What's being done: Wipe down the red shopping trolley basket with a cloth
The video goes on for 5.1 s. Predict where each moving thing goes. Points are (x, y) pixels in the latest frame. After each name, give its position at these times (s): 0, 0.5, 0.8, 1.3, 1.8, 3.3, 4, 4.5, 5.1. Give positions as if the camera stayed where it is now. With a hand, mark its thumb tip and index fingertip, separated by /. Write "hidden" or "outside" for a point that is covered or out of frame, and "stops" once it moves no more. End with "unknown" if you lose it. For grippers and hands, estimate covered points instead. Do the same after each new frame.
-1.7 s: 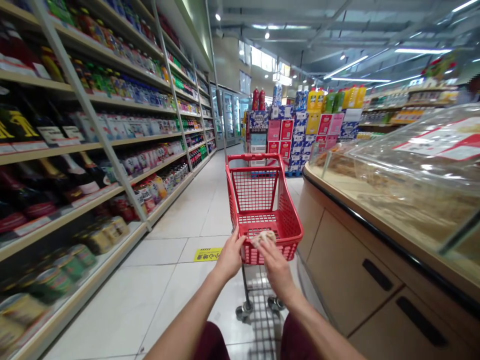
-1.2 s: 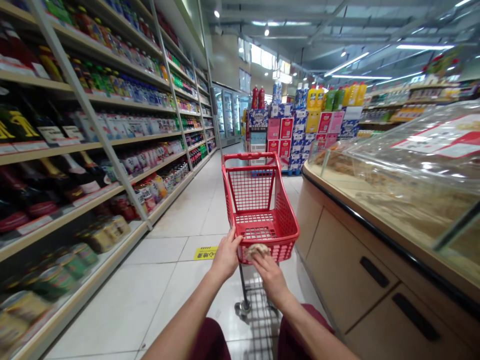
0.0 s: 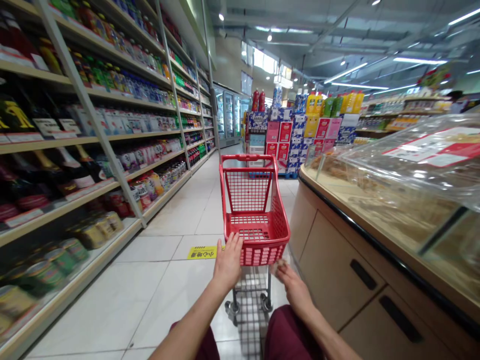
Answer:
red shopping trolley: (253, 215) (254, 214) (253, 215) (251, 213) (252, 209) (255, 215) (261, 210) stops
small white cloth: (279, 265) (283, 252) (273, 267) (283, 231) (265, 234) (289, 236) (274, 234) (294, 234) (276, 233)
left hand: (233, 259)/(242, 238) (232, 260)/(242, 239) (234, 260)/(242, 239) (235, 265)/(244, 242) (230, 268)/(242, 242) (235, 264)/(243, 240) (233, 269)/(246, 242) (235, 268)/(248, 242) (246, 267)/(256, 243)
right hand: (291, 273)/(275, 262) (292, 266)/(279, 254) (289, 271)/(275, 259) (280, 249)/(272, 237) (272, 247)/(263, 236) (286, 253)/(275, 238) (280, 253)/(270, 240) (287, 251)/(279, 237) (288, 252)/(276, 238)

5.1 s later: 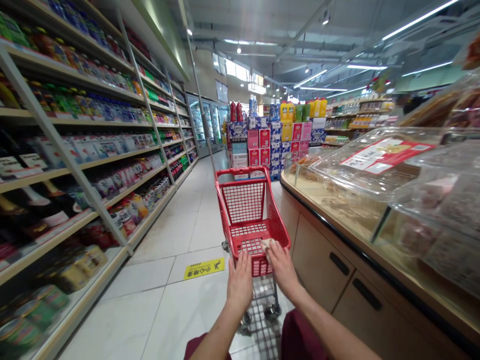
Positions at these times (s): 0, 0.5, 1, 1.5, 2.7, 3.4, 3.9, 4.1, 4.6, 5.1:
red shopping trolley: (250, 223) (249, 224) (249, 224) (249, 223) (251, 223) (249, 226) (247, 231) (241, 232) (239, 237) (239, 236)
small white cloth: (266, 244) (280, 241) (257, 251) (264, 246) (268, 246) (283, 242) (294, 250) (272, 246) (297, 240) (291, 238)
left hand: (244, 281)/(250, 256) (240, 282)/(246, 258) (243, 283)/(248, 258) (244, 284)/(248, 258) (239, 282)/(244, 257) (260, 276)/(261, 263) (243, 262)/(248, 239) (240, 262)/(245, 240) (235, 263)/(238, 240) (230, 263)/(233, 240)
right hand: (278, 260)/(267, 248) (282, 259)/(272, 246) (272, 265)/(261, 252) (275, 263)/(264, 251) (274, 263)/(265, 250) (293, 255)/(281, 243) (296, 267)/(288, 251) (288, 263)/(277, 249) (298, 256)/(289, 241) (293, 254)/(283, 238)

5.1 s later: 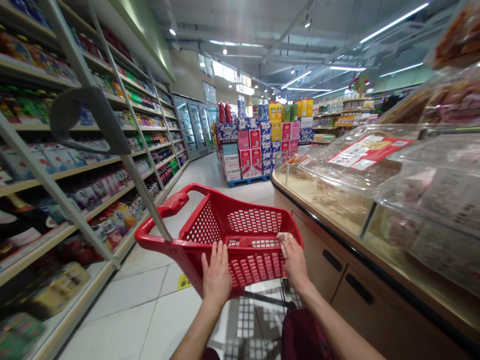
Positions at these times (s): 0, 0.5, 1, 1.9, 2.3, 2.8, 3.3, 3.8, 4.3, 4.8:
small white cloth: (283, 238) (253, 244) (250, 244) (264, 238) (245, 243) (279, 236) (264, 236) (271, 239) (291, 234) (276, 238)
right hand: (286, 254)/(276, 239) (269, 258)/(257, 245) (268, 260)/(257, 246) (273, 256)/(263, 243) (249, 260)/(241, 245) (280, 250)/(272, 237) (276, 252)/(266, 241) (288, 252)/(278, 239) (286, 250)/(279, 237) (289, 254)/(278, 241)

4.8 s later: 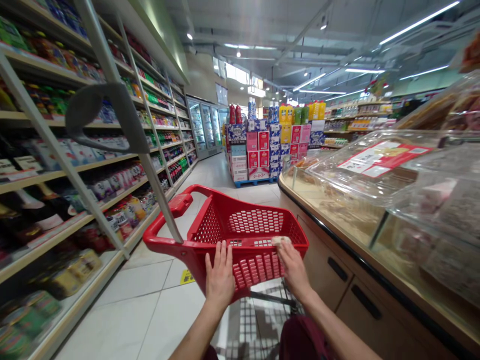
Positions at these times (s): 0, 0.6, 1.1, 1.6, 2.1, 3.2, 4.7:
small white cloth: (280, 241) (299, 239) (266, 244) (279, 238) (257, 238) (196, 250) (261, 244)
left hand: (227, 271)/(229, 245) (235, 272)/(238, 246) (236, 270)/(238, 246) (235, 271)/(238, 247) (203, 266)/(205, 240) (172, 267)/(179, 239) (224, 266)/(229, 243)
right hand: (293, 258)/(282, 244) (295, 255)/(289, 242) (285, 259)/(272, 245) (285, 256)/(275, 241) (260, 253)/(250, 239) (201, 277)/(191, 269) (268, 267)/(258, 259)

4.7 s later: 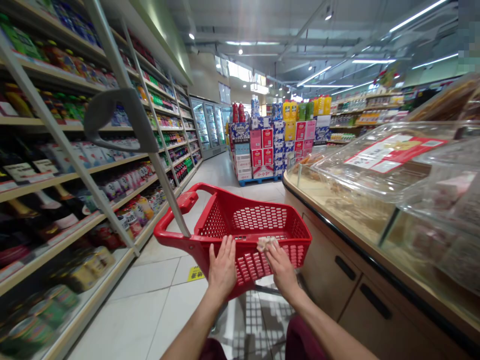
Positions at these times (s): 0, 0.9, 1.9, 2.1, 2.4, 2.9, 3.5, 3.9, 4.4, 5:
small white cloth: (266, 243) (288, 262) (306, 257) (306, 239) (311, 242) (297, 234) (274, 236) (281, 236) (306, 238) (287, 237)
left hand: (230, 264)/(235, 241) (252, 266)/(258, 244) (253, 264)/(257, 242) (249, 264)/(254, 243) (240, 264)/(244, 242) (239, 263)/(242, 242) (240, 264)/(242, 243) stops
right hand: (274, 266)/(263, 257) (297, 269)/(284, 260) (316, 265)/(303, 253) (316, 261)/(305, 247) (318, 260)/(309, 247) (294, 251)/(286, 237) (290, 252)/(280, 239) (293, 253)/(283, 240) (304, 253)/(297, 239) (292, 254)/(282, 240)

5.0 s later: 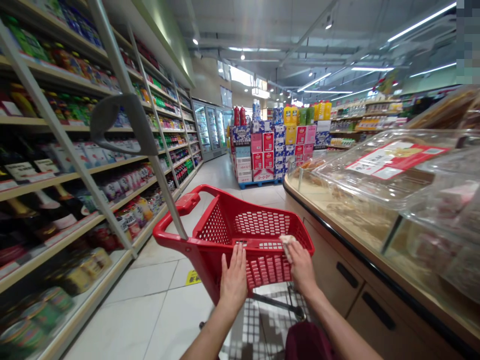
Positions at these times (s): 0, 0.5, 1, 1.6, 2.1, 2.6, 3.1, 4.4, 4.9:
small white cloth: (287, 242) (279, 242) (257, 247) (262, 244) (238, 244) (228, 241) (210, 235) (233, 239) (249, 242)
left hand: (241, 272)/(245, 249) (243, 273)/(246, 250) (244, 273)/(246, 251) (265, 256)/(269, 242) (227, 253)/(236, 242) (217, 248)/(223, 239) (217, 245)/(222, 236) (228, 248)/(235, 239) (237, 250)/(246, 240)
right hand: (292, 259)/(282, 245) (282, 260)/(272, 244) (274, 263)/(262, 249) (274, 256)/(274, 237) (277, 262)/(273, 247) (285, 261)/(281, 249) (293, 260)/(290, 248) stops

